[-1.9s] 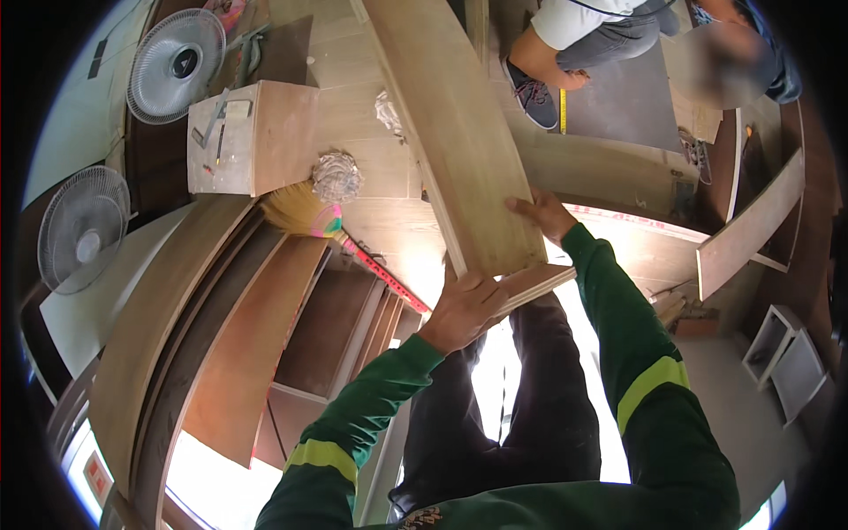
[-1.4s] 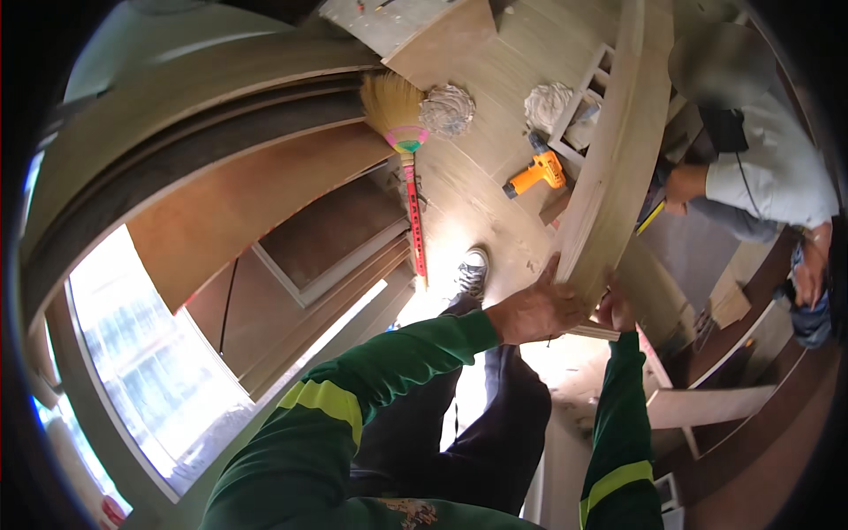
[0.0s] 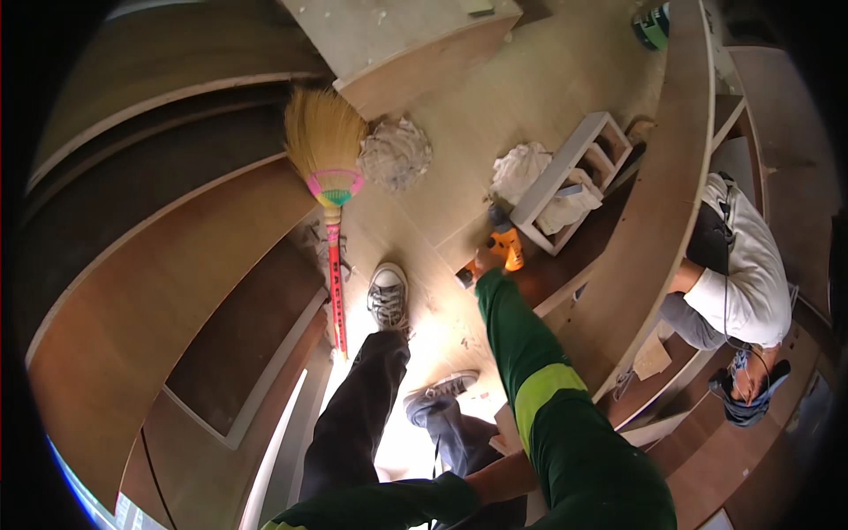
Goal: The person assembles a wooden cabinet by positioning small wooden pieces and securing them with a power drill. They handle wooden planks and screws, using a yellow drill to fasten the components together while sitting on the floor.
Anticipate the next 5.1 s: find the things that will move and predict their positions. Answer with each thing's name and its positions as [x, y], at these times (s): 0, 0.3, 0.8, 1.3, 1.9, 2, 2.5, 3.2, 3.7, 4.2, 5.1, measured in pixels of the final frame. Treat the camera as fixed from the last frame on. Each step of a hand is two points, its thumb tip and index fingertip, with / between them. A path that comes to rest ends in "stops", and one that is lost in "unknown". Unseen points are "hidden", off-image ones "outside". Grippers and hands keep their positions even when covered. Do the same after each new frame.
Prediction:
long L-shaped wooden plank: [666, 185] [647, 192] [657, 214] [654, 309] [657, 298] [674, 285] [719, 283] [634, 385] [642, 397] [640, 399] [635, 436]
small plywood piece: hidden hidden hidden [520, 419] [522, 403] [521, 403] [524, 422] [536, 434] [525, 406] [552, 394] [564, 408]
yellow cordless drill: [501, 248] [459, 256] [568, 435] outside outside outside [455, 515] [530, 411] [535, 353] [575, 349] [584, 351]
left hand: [538, 478]/[551, 461] [507, 464]/[518, 447] [495, 412]/[497, 396] [505, 430]/[502, 414] [506, 416]/[506, 389] [507, 416]/[506, 389] [510, 427]/[527, 411] [518, 435]/[528, 428] [524, 432]/[528, 401] [537, 418]/[543, 388] [539, 432]/[575, 429]
right hand: [464, 249]/[470, 246] [438, 258]/[440, 260] [582, 525]/[601, 492] outside outside outside outside [532, 432]/[542, 420] [530, 401]/[533, 388] [556, 397]/[564, 383] [568, 396]/[571, 384]

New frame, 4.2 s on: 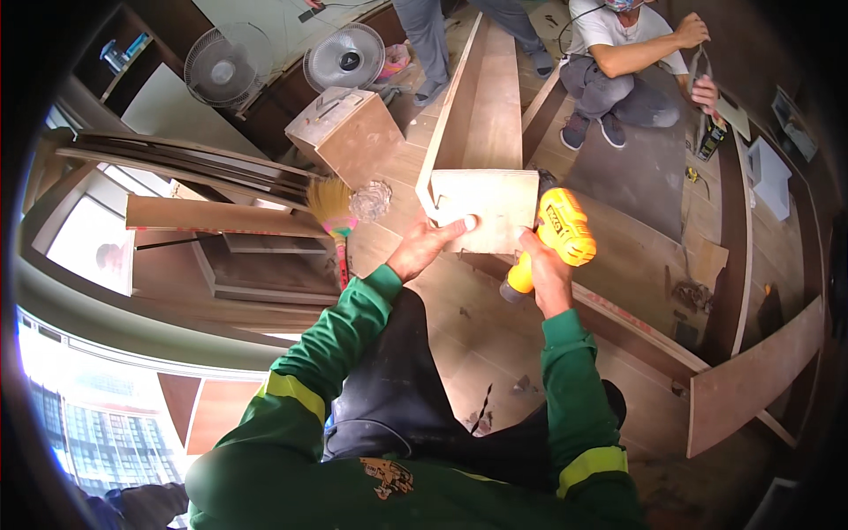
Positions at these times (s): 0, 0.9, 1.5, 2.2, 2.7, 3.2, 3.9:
long L-shaped wooden plank: [482, 99] [495, 98] [497, 123] [513, 104] [543, 118] [563, 140] [565, 159]
small plywood piece: [485, 211] [503, 207] [499, 209] [506, 210] [507, 212] [505, 220] [497, 221]
yellow cordless drill: [559, 232] [574, 231] [567, 228] [576, 227] [553, 276] [552, 271] [540, 264]
left hand: [467, 222]/[463, 204] [469, 224]/[467, 166] [466, 212]/[460, 179] [511, 217]/[530, 175] [504, 216]/[515, 186] [507, 222]/[512, 191] [503, 225]/[511, 196]
right hand: [519, 233]/[527, 225] [539, 229]/[543, 226] [535, 233]/[541, 222] [543, 227]/[551, 220] [525, 254]/[535, 257] [524, 253]/[532, 258] [513, 249]/[520, 247]

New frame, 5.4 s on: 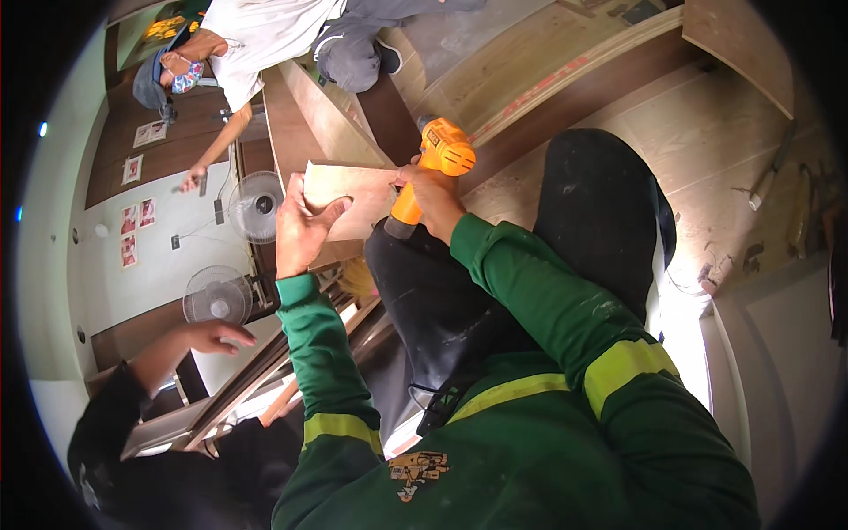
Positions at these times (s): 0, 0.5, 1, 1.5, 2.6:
long L-shaped wooden plank: [313, 119] [312, 121] [300, 123] [270, 154] [263, 174]
yellow cordless drill: [441, 154] [438, 149] [441, 153] [450, 144] [453, 135]
left hand: [348, 200]/[324, 185] [348, 200]/[321, 186] [348, 200]/[319, 182] [339, 199]/[285, 176] [317, 228]/[307, 217]
right hand: [400, 171]/[414, 157] [400, 171]/[413, 151] [397, 172]/[414, 154] [406, 163]/[418, 144] [414, 158]/[421, 146]

